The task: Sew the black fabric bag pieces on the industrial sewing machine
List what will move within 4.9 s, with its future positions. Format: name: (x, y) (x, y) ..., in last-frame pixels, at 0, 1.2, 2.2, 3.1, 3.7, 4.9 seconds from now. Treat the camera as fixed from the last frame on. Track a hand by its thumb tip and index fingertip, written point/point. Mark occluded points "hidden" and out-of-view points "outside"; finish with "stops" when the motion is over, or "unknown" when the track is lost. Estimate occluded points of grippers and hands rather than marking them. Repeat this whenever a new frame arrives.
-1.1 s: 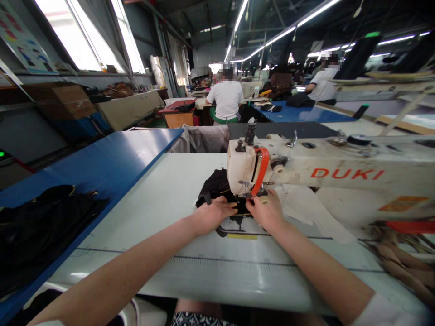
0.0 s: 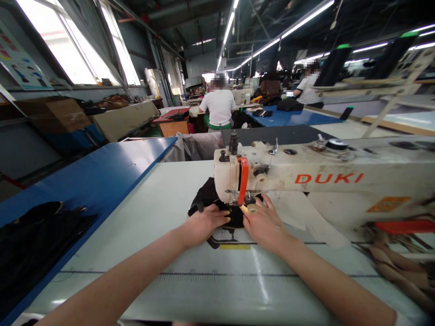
right hand: (246, 215)/(240, 213) (247, 220)/(237, 216) (246, 224)/(233, 219) (249, 220)/(236, 215) (246, 224)/(233, 218) (246, 223)/(234, 218)

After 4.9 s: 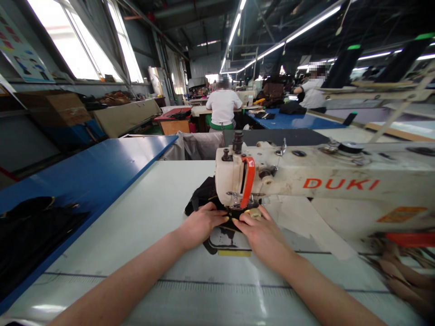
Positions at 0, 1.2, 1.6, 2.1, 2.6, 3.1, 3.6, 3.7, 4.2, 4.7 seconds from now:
black fabric zipper pouch: (207, 196) (207, 195) (207, 194) (195, 203) (195, 189) (191, 196) (143, 212) (115, 238) outside outside
left hand: (222, 222)/(230, 222) (223, 218)/(230, 219) (224, 218)/(229, 219) (218, 228)/(216, 226) (212, 208)/(215, 207) (202, 189)/(200, 190) (154, 185)/(167, 190) (124, 199)/(146, 198) outside/(75, 277) outside
right hand: (246, 228)/(233, 222) (247, 224)/(234, 218) (248, 226)/(235, 219) (248, 220)/(244, 222) (251, 226)/(241, 221) (246, 265)/(231, 259) (224, 268)/(210, 253) (206, 247)/(202, 224) (101, 287)/(119, 256) outside/(129, 316)

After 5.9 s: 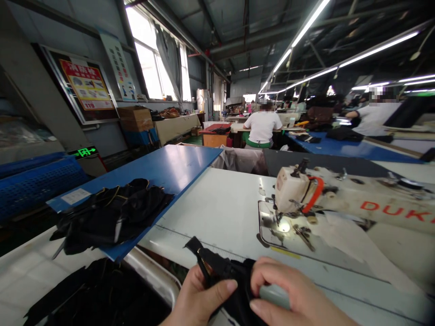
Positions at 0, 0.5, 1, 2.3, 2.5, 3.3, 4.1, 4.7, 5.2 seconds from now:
black fabric zipper pouch: (237, 288) (239, 307) outside (250, 297) (248, 293) (230, 273) (235, 233) (240, 228) (243, 226)
left hand: (240, 279)/(238, 277) (208, 290)/(207, 294) (240, 320)/(235, 312) (238, 275)/(248, 277) (238, 263)/(245, 269) (230, 241)/(233, 249) (268, 226)/(271, 228) (272, 221)/(274, 215) (272, 219)/(268, 214)

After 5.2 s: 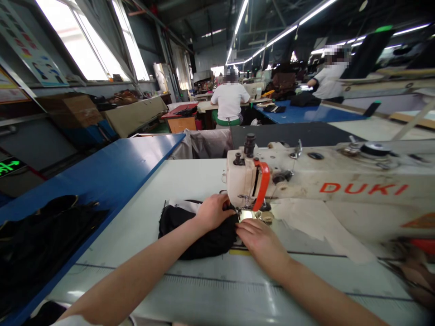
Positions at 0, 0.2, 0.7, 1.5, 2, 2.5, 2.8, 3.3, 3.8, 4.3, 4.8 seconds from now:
black fabric zipper pouch: (197, 231) (201, 225) (202, 226) (206, 228) (205, 229) (200, 227) stops
left hand: (232, 212)/(227, 207) (235, 206)/(233, 201) (237, 208)/(238, 203) (210, 213)/(214, 209) (219, 214)/(217, 212) (236, 224)/(239, 228) (239, 229)/(243, 229) (235, 229)/(233, 229) (240, 226)/(233, 227) (241, 228)/(236, 229) (239, 230)/(241, 228)
right hand: (239, 236)/(235, 235) (242, 231)/(238, 230) (243, 233)/(239, 235) (246, 233)/(243, 238) (251, 237)/(243, 242) (247, 236)/(242, 240) (248, 237)/(241, 239) (246, 243)/(239, 242) (246, 243)/(240, 243) (248, 249)/(237, 245) (253, 258)/(237, 250)

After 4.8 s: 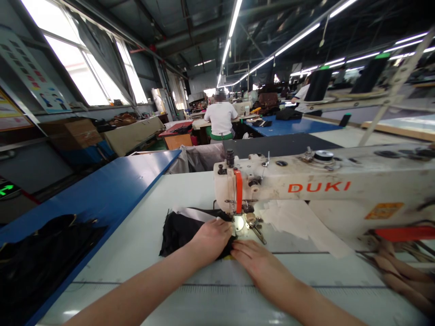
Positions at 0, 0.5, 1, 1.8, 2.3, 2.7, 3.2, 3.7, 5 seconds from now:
black fabric zipper pouch: (193, 234) (192, 233) (193, 234) (193, 231) (192, 230) (193, 228) (193, 225) (185, 234) outside
left hand: (230, 235)/(233, 234) (228, 237)/(229, 237) (228, 235)/(233, 231) (231, 234)/(232, 233) (226, 238)/(234, 235) (224, 238)/(235, 228) (226, 229)/(233, 222) (218, 248)/(230, 237) (91, 319)/(106, 300)
right hand: (244, 260)/(229, 254) (240, 233)/(235, 235) (242, 233)/(236, 233) (239, 244)/(236, 248) (242, 238)/(234, 238) (242, 235)/(235, 236) (243, 234)/(238, 234) (242, 238)/(233, 237) (139, 278)/(152, 272)

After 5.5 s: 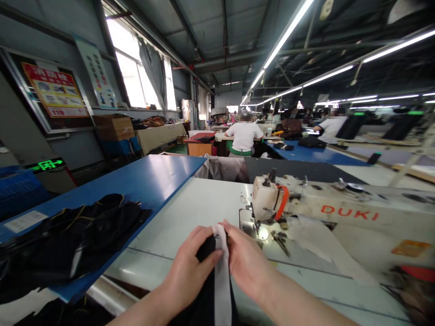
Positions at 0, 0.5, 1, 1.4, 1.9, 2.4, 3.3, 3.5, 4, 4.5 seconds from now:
black fabric zipper pouch: (211, 281) (182, 206) (195, 236) (196, 235) (197, 234) (200, 233) (212, 234) stops
small translucent white strip: hidden hidden hidden hidden (330, 246) (318, 245) (256, 241) stops
left hand: (220, 252)/(222, 234) (202, 206)/(210, 197) (229, 236)/(233, 236) (232, 236)/(236, 235) (234, 233)/(236, 232) (237, 232)/(241, 232) (250, 244)/(249, 248) stops
right hand: (224, 221)/(223, 227) (238, 244)/(233, 239) (338, 249)/(334, 249) (341, 247)/(338, 252) (344, 246)/(336, 240) (332, 244)/(327, 245) (264, 254)/(258, 254) stops

